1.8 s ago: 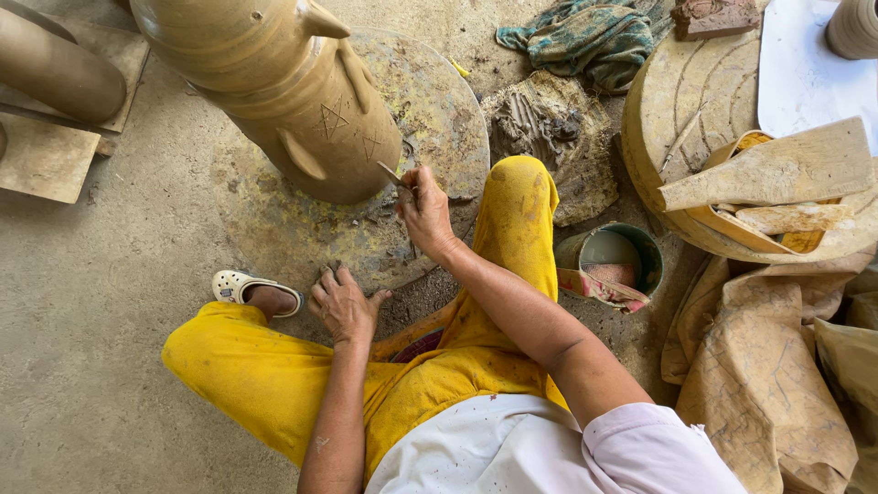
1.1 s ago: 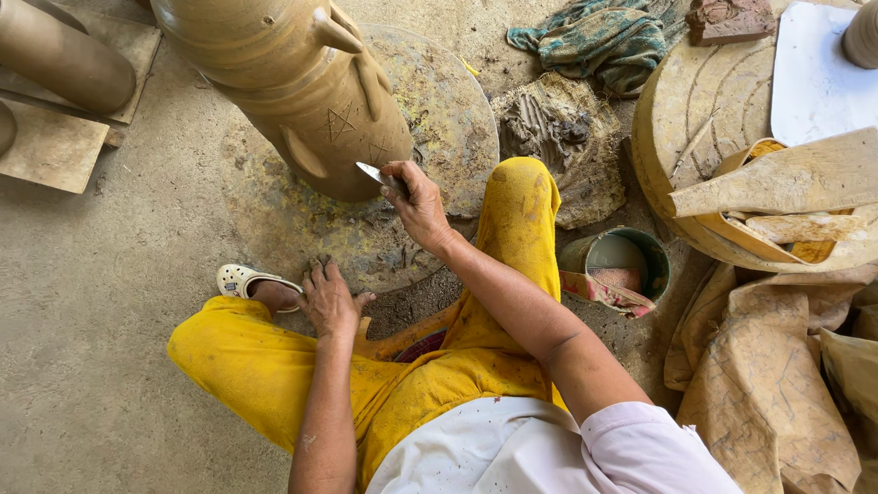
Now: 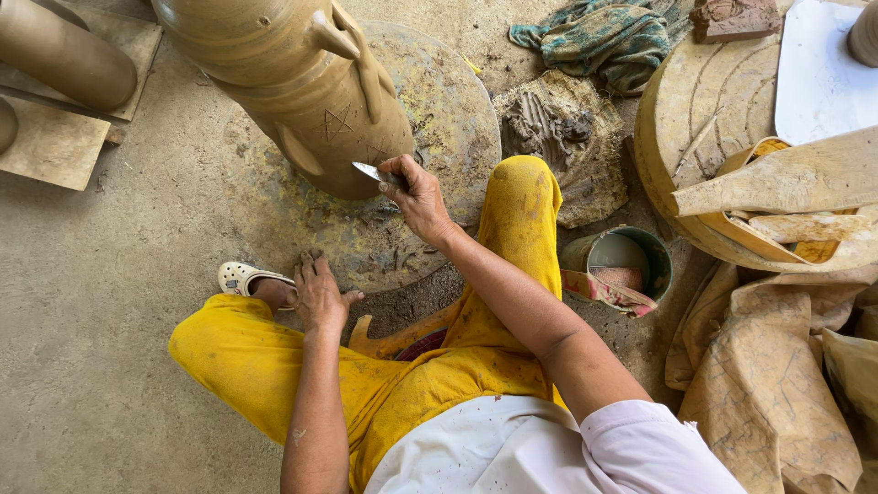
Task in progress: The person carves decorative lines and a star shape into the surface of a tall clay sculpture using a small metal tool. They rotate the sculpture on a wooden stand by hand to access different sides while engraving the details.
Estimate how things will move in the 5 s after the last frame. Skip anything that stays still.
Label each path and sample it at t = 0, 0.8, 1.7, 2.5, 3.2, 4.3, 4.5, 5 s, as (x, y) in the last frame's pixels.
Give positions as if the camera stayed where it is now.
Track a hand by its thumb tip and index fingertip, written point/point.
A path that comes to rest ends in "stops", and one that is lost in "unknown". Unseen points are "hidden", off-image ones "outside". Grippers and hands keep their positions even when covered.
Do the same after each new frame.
small metal carving knife: (376, 174) (379, 174) (385, 172) (392, 170) (397, 169) (417, 162) (404, 168) (395, 176)
left hand: (363, 296)/(323, 261) (354, 295)/(316, 259) (350, 296)/(314, 260) (347, 294)/(310, 256) (339, 292)/(303, 248) (291, 272)/(280, 267) (293, 266)/(281, 269) (345, 289)/(272, 265)
right hand: (379, 186)/(383, 172) (384, 187)/(387, 172) (389, 186)/(392, 170) (396, 181)/(399, 172) (401, 180)/(405, 173) (422, 173)/(419, 171) (407, 181)/(410, 175) (399, 188)/(402, 181)

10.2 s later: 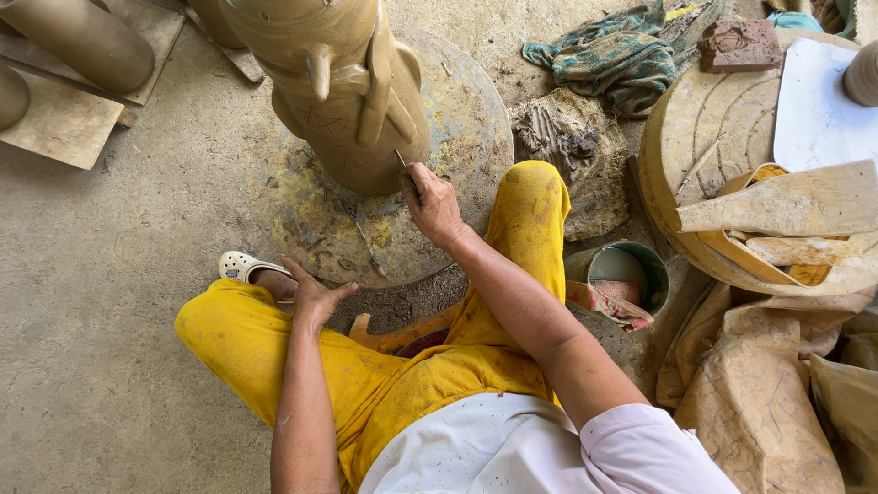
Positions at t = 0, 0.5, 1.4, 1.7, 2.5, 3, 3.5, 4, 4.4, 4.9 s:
small metal carving knife: (403, 163) (402, 164) (401, 174) (400, 175) (399, 179) (416, 179) (406, 167) stops
right hand: (404, 179)/(407, 173) (403, 180)/(407, 177) (404, 191)/(410, 187) (403, 193)/(407, 188) (404, 198)/(408, 195) (416, 188)/(421, 194) (412, 181)/(415, 169) stops

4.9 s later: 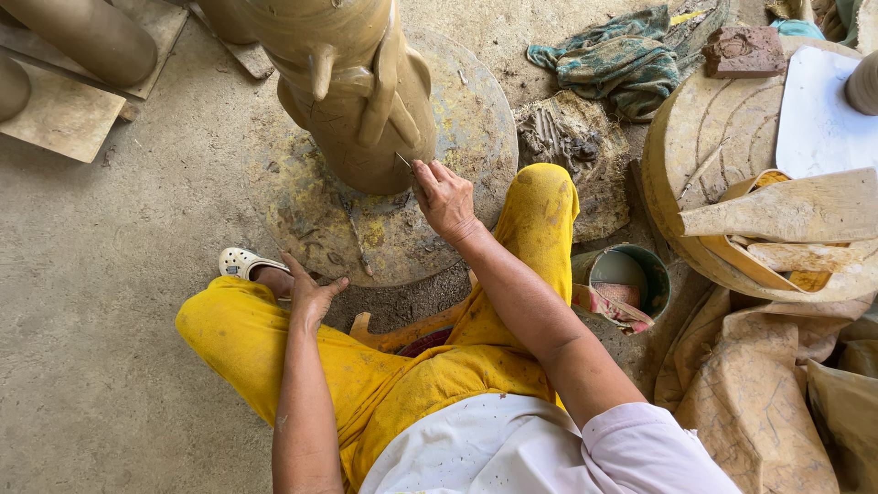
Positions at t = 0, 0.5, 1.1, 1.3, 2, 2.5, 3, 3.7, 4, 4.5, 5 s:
small metal carving knife: (406, 162) (405, 161) (407, 163) (407, 164) (413, 170) (413, 170) (430, 169) (423, 157) stops
left hand: (348, 281)/(280, 253) (347, 281)/(280, 253) (347, 280)/(279, 253) (346, 280)/(279, 253) (346, 279)/(278, 252) (346, 279)/(278, 252) (348, 279)/(281, 244) (361, 284)/(304, 259) (359, 285)/(311, 267) stops
right hand: (415, 181)/(416, 163) (414, 179)/(415, 161) (418, 184)/(418, 167) (420, 187)/(418, 167) (424, 187)/(424, 176) (424, 188)/(426, 180) (435, 183)/(434, 189) (425, 166)/(420, 166) stops

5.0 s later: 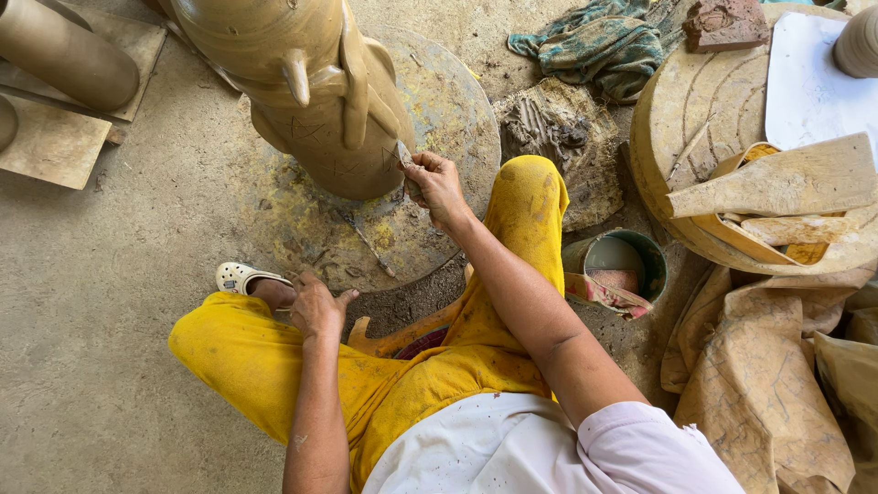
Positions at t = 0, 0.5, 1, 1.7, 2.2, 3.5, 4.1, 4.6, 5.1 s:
left hand: (358, 293)/(304, 281) (343, 292)/(315, 283) (356, 291)/(324, 278) (367, 291)/(338, 284) (369, 293)/(348, 282) (372, 293)/(320, 261) (362, 290)/(310, 260) (349, 289)/(300, 262) (342, 289)/(291, 257)

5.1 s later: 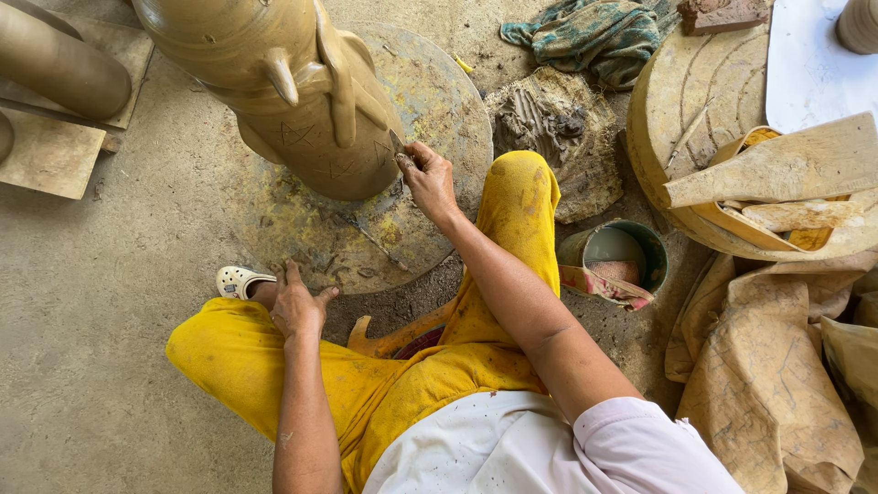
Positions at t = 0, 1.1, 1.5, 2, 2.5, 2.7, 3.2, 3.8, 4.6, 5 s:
small metal carving knife: (398, 144) (396, 146) (395, 151) (394, 155) (393, 159) (392, 160) (397, 173) (385, 181) (378, 181) (378, 179)
left hand: (338, 291)/(286, 261) (339, 291)/(287, 261) (343, 292)/(293, 263) (349, 290)/(299, 266) (354, 290)/(305, 269) (355, 290)/(307, 270) (351, 290)/(302, 267) (338, 287)/(293, 272) stops
right hand: (400, 157)/(398, 158) (399, 160)/(395, 164) (398, 165)/(395, 171) (394, 170)/(394, 174) (391, 177)/(392, 176) (391, 177)/(392, 179) (401, 183)/(400, 186) (392, 190)/(389, 182) (381, 193)/(379, 176) (379, 191)/(378, 176)

